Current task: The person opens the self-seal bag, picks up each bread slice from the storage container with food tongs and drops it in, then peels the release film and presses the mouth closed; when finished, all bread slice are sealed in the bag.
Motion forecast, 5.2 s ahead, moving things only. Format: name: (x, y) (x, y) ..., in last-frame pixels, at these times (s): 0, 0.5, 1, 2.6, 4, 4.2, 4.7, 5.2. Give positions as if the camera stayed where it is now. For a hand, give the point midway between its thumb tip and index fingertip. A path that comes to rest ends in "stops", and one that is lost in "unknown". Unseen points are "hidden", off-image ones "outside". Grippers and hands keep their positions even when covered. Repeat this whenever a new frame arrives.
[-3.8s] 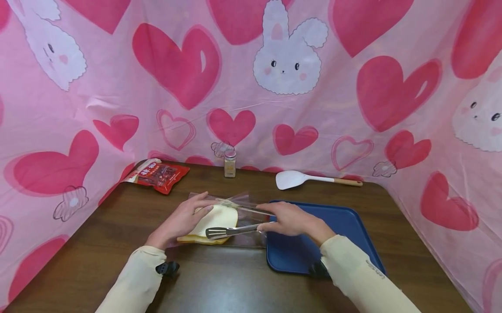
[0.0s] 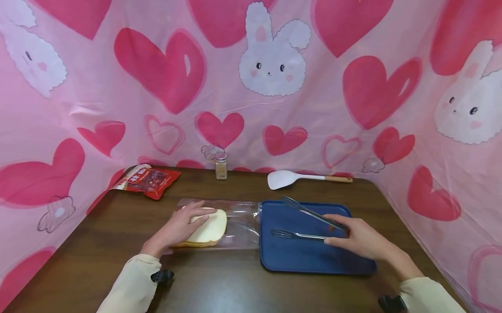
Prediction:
metal food tongs: (315, 226) (367, 232) (394, 243) (402, 256) stops
clear self-seal plastic bag: (215, 225) (216, 226) (215, 226) (216, 220) (228, 212) (229, 212) (230, 205) (231, 201)
white bread slice: (203, 228) (203, 228) (203, 228) (201, 223) (216, 221) (217, 221) (226, 213) (230, 212)
left hand: (211, 217) (213, 212) (220, 202) (218, 199) (212, 179) (210, 179) (198, 183) (195, 190)
right hand: (325, 231) (378, 242) (407, 251) (414, 255) (254, 215) (255, 214) (262, 197) (266, 191)

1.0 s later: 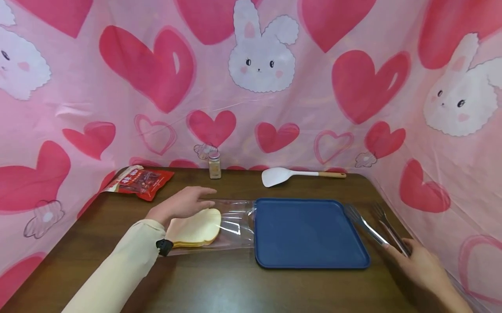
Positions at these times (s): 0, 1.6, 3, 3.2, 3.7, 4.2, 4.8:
metal food tongs: (386, 237) (394, 249) stops
clear self-seal plastic bag: (209, 225) (210, 219) (221, 211) (222, 211) (222, 204) (223, 200) (222, 208)
white bread slice: (195, 228) (194, 222) (209, 221) (210, 220) (218, 212) (222, 211) (221, 220)
left hand: (213, 201) (211, 198) (204, 179) (203, 178) (190, 183) (187, 190) (187, 198)
right hand: (399, 244) (406, 247) (247, 214) (248, 212) (255, 195) (259, 189) (256, 190)

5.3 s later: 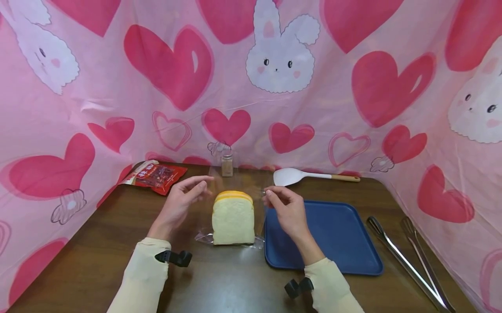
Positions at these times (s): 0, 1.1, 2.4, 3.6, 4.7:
left hand: (208, 182) (227, 174) (207, 165) (203, 164) (204, 163)
right hand: (266, 193) (262, 195) (269, 187) (266, 185) (267, 169)

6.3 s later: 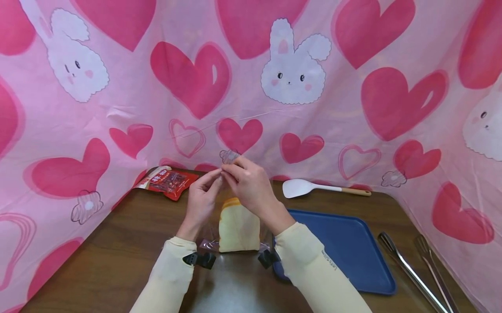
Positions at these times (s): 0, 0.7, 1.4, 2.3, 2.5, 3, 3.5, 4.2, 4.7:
thin clear release film strip: hidden hidden hidden hidden hidden hidden (237, 165) (246, 166) (254, 168)
right hand: (219, 173) (221, 173) (225, 168) (229, 166) (230, 165) (235, 162) (239, 160) (251, 160) (261, 161)

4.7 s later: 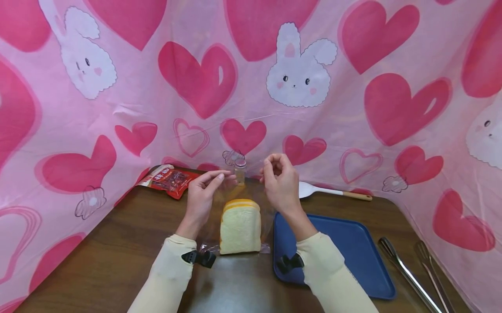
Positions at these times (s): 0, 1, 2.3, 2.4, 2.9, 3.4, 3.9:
thin clear release film strip: (257, 170) (276, 165) (295, 165) (296, 165) (303, 167) (308, 167) (313, 167)
right hand: (265, 163) (293, 157) (317, 157) (318, 157) (327, 158) (339, 160) (347, 161)

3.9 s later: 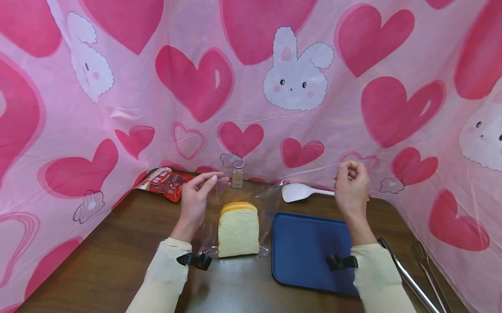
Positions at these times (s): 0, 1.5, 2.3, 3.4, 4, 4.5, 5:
thin clear release film strip: (311, 172) (326, 181) (339, 184) (396, 221) (436, 262) (452, 304) (411, 301)
right hand: (345, 166) (374, 174) (387, 177) (440, 213) (480, 253) (463, 271) (403, 256)

